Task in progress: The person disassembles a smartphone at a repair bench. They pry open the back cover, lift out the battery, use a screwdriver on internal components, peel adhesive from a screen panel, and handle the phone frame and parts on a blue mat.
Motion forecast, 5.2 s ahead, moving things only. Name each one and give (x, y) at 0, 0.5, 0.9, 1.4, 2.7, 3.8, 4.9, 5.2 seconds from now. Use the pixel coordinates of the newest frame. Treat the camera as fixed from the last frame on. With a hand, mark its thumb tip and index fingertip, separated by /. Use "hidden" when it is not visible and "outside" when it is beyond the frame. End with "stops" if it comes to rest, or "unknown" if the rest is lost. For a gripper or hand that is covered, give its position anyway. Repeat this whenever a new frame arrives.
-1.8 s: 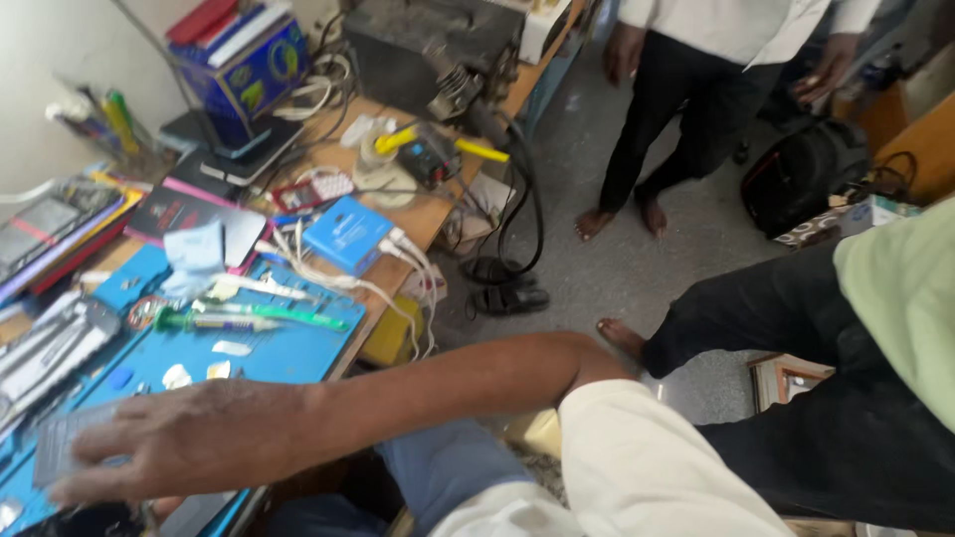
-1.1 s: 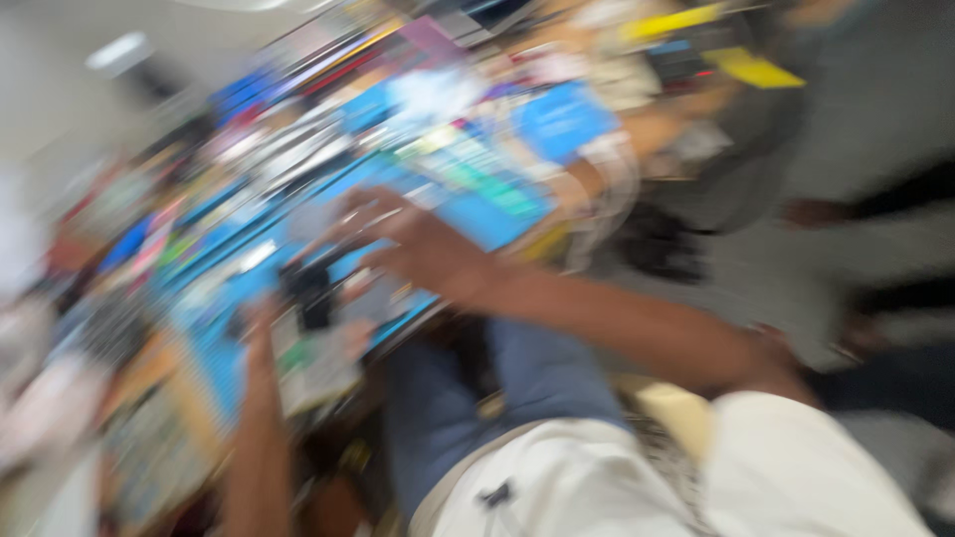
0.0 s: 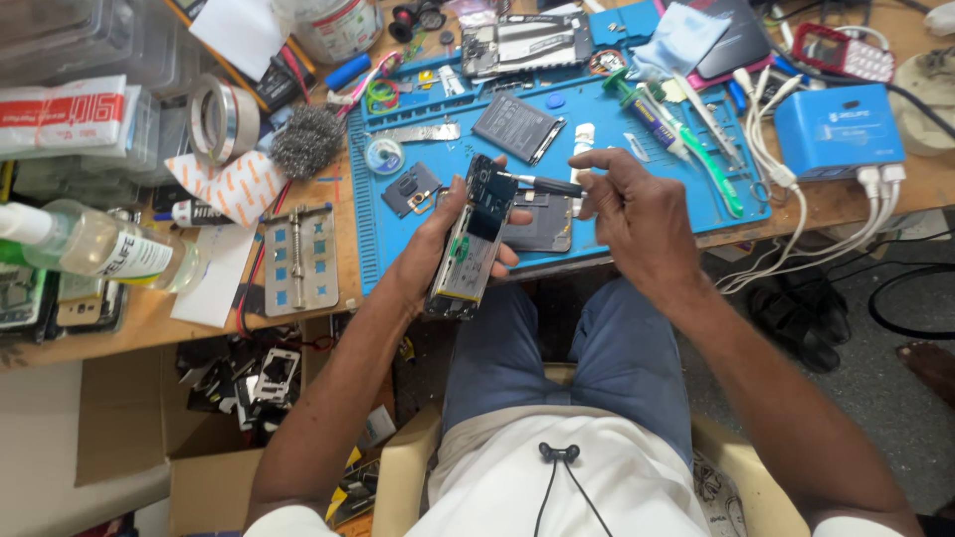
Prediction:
black smartphone with open back: (472, 239) (476, 238) (483, 234) (480, 250) (502, 234) (499, 241) (498, 251) (499, 250)
black precision screwdriver: (552, 186) (566, 187) (580, 184) (591, 201) (656, 197) stops
black and silver motherboard cover: (491, 188) (495, 188) (501, 183) (492, 196) (504, 176) (577, 216) hidden hidden
left hand: (449, 177)/(499, 162) (458, 179)/(503, 162) (462, 175)/(507, 157) (441, 187)/(521, 196) (452, 184)/(518, 194) (447, 194)/(526, 184) (458, 209)/(526, 209) (451, 212)/(524, 197)
right hand: (578, 190)/(572, 161) (576, 198)/(577, 166) (589, 195)/(594, 167) (601, 215)/(603, 185) (519, 233)/(520, 198) (584, 195)/(582, 181) (525, 229)/(496, 183) (532, 218)/(529, 179)

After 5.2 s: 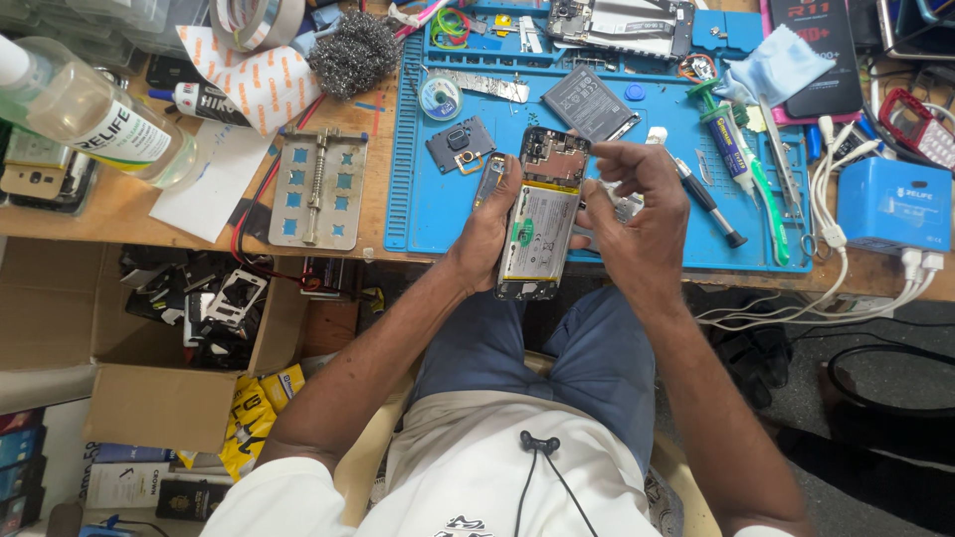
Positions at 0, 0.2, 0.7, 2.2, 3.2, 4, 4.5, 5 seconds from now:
black smartphone with open back: (542, 213) (541, 215) (543, 218) (536, 222) (563, 215) (563, 231) (581, 283) (758, 500)
white charging cable: hidden hidden hidden hidden hidden (759, 328) (711, 369) (903, 462)
left hand: (506, 159)/(579, 165) (503, 161)/(580, 166) (508, 164)/(581, 168) (498, 163)/(578, 179) (552, 155)/(542, 105) (561, 270)/(567, 223) (578, 320)/(582, 277) (726, 485)/(741, 484)
right hand: (587, 188)/(599, 145) (571, 184)/(596, 133) (561, 186)/(584, 129) (559, 189)/(588, 123) (553, 274)/(590, 210) (734, 382)/(728, 371) (679, 379)/(683, 381) (805, 445)/(789, 433)

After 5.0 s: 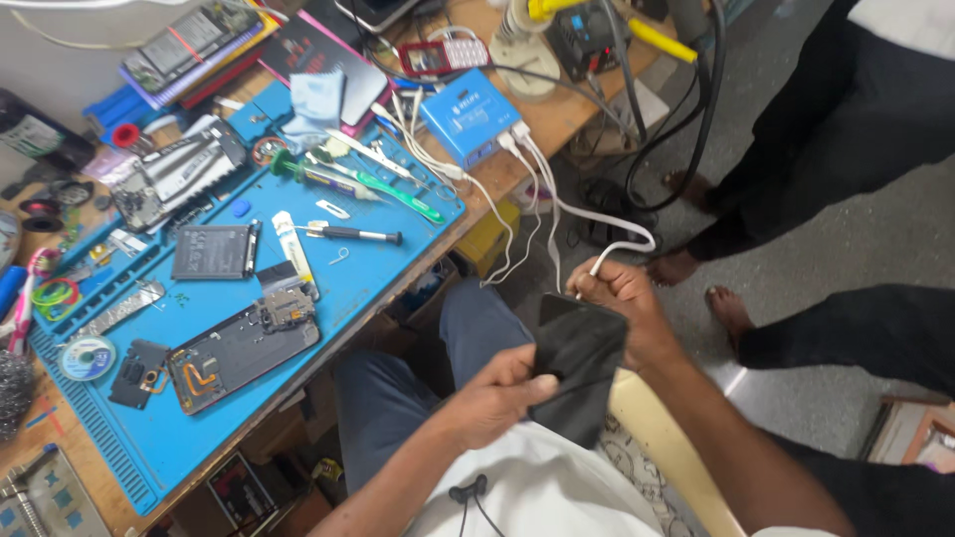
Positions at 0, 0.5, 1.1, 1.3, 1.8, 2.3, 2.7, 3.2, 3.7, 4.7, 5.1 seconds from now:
black smartphone with open back: (576, 367) (319, 243) (433, 375) (394, 385) (251, 286) (258, 285) (231, 288) (239, 291) (382, 327) (415, 327) (474, 272)
white charging cable: (619, 248) (591, 301) (649, 353) (660, 325) (440, 379) (419, 467) (381, 437) (398, 447) (394, 507) (436, 503) (487, 480)
left hand: (545, 381)/(561, 366) (331, 284)/(331, 246) (427, 390)/(431, 358) (390, 387)/(386, 351) (252, 306)/(248, 285) (260, 306)/(264, 289) (250, 313)/(232, 293) (275, 323)/(240, 289) (366, 365)/(372, 316) (393, 375)/(378, 333) (445, 356)/(441, 321)
right hand: (576, 292)/(565, 293) (722, 332)/(706, 325) (828, 201)/(880, 167) (796, 204)/(819, 174) (418, 307)/(413, 277) (323, 330)/(315, 306) (326, 330)/(317, 308) (345, 336)/(341, 313) (418, 360)/(412, 333) (444, 354)/(438, 331) (495, 307)/(488, 281)

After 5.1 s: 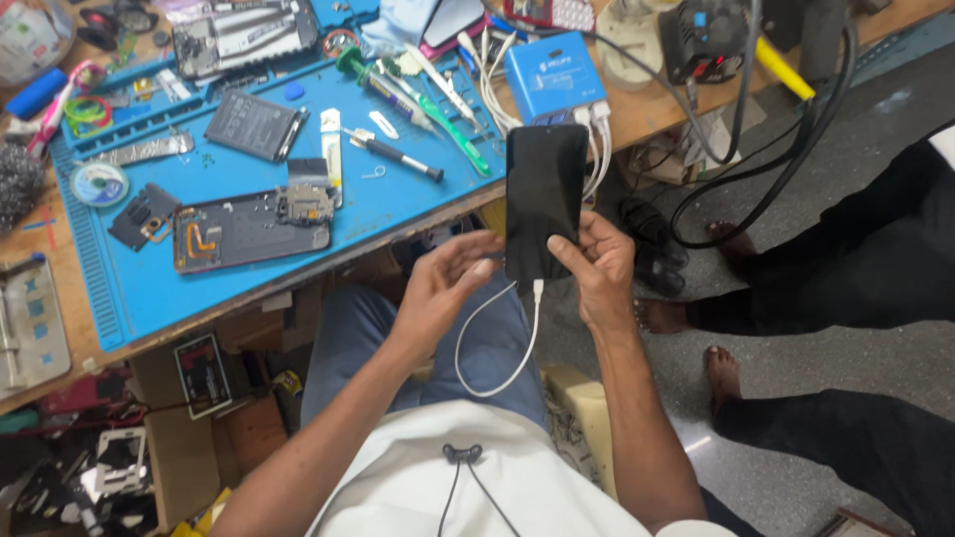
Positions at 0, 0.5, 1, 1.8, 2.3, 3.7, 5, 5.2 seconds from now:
black smartphone with open back: (545, 201) (536, 207) (678, 195) (523, 240) (581, 210) (342, 20) (328, 37) (328, 37)
white charging cable: (489, 394) (487, 396) (562, 381) (546, 364) (548, 385) (476, 201) (380, 185) (380, 185)
left hand: (489, 269)/(493, 240) (512, 260)/(512, 245) (518, 336)/(508, 302) (500, 262)/(500, 238) (355, 287)/(333, 239) (132, 254)/(93, 223) (223, 187)/(229, 116) (200, 280)/(197, 190)
right hand: (552, 241)/(554, 215) (545, 246)/(546, 222) (666, 234)/(676, 212) (540, 273)/(536, 248) (598, 246)/(597, 216) (364, 33)/(389, 7) (291, 260)/(264, 190) (298, 245)/(270, 159)

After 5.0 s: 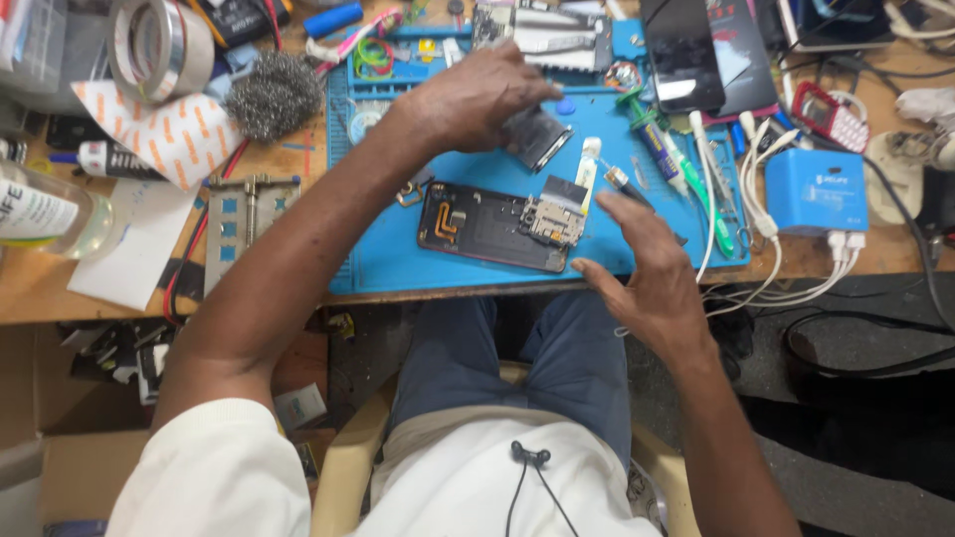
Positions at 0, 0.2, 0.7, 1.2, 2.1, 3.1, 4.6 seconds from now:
dark grey phone battery: (534, 136) (534, 136) (534, 136) (534, 136) (534, 136) (534, 136) (469, 216)
black and silver motherboard cover: (555, 218) (555, 218) (546, 222) (509, 223) (269, 133) (239, 142) (239, 142)
phone back cover with orange ribbon: (494, 227) (494, 227) (495, 231) (490, 227) (251, 148) (229, 159) (229, 159)
left hand: (514, 160)/(567, 101) (478, 242)/(518, 161) (463, 263)/(495, 176) (463, 262)/(484, 173) (267, 197)/(205, 112) (377, 216)/(377, 176) (453, 252)/(471, 181)
right hand: (586, 261)/(609, 193) (592, 249)/(628, 167) (561, 214)/(563, 167) (528, 204)/(529, 165) (535, 177)/(553, 121) (559, 230)/(566, 194) (895, 439)/(902, 427)

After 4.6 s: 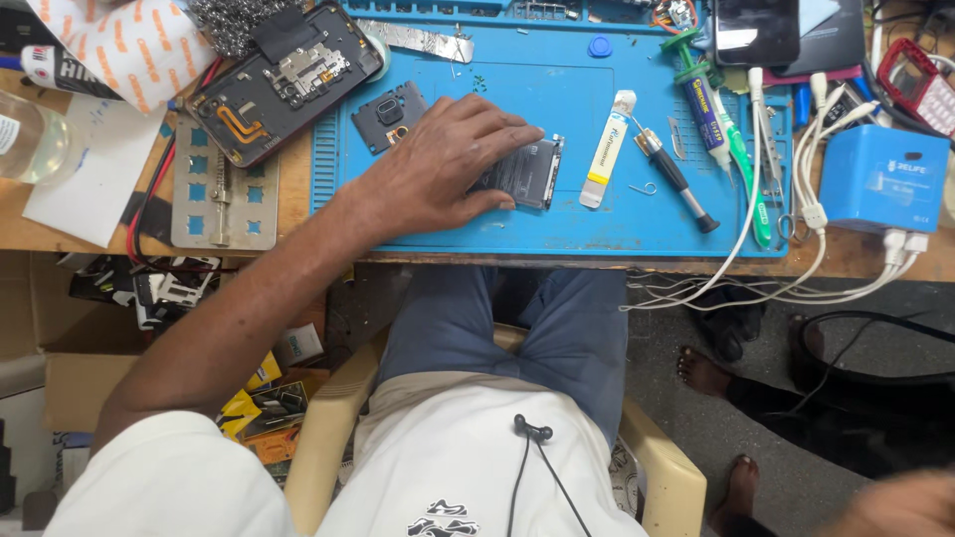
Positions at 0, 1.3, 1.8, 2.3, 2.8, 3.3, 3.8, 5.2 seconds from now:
dark grey phone battery: (518, 170) (512, 175) (514, 176) (514, 178) (505, 173) (484, 171) stops
yellow soldering iron: hidden (634, 259) (636, 259) (636, 256) (693, 258) (654, 240) (648, 249) (509, 307)
flat silver metal strip: (422, 42) (422, 42) (422, 42) (422, 42) (422, 42) (422, 42) (397, 53) (314, 263)
left hand: (506, 211)/(538, 131) (503, 215)/(536, 166) (501, 213)/(533, 166) (500, 215)/(533, 166) (503, 193)/(524, 110) (396, 42)/(408, 28) (396, 56)/(402, 36) (358, 242)/(366, 219)
right hand: outside (606, 240)/(609, 224) (606, 240)/(608, 226) (608, 238)/(611, 222) (681, 236)/(687, 206) (639, 230)/(651, 180) (629, 234)/(646, 182) (475, 292)/(471, 277)

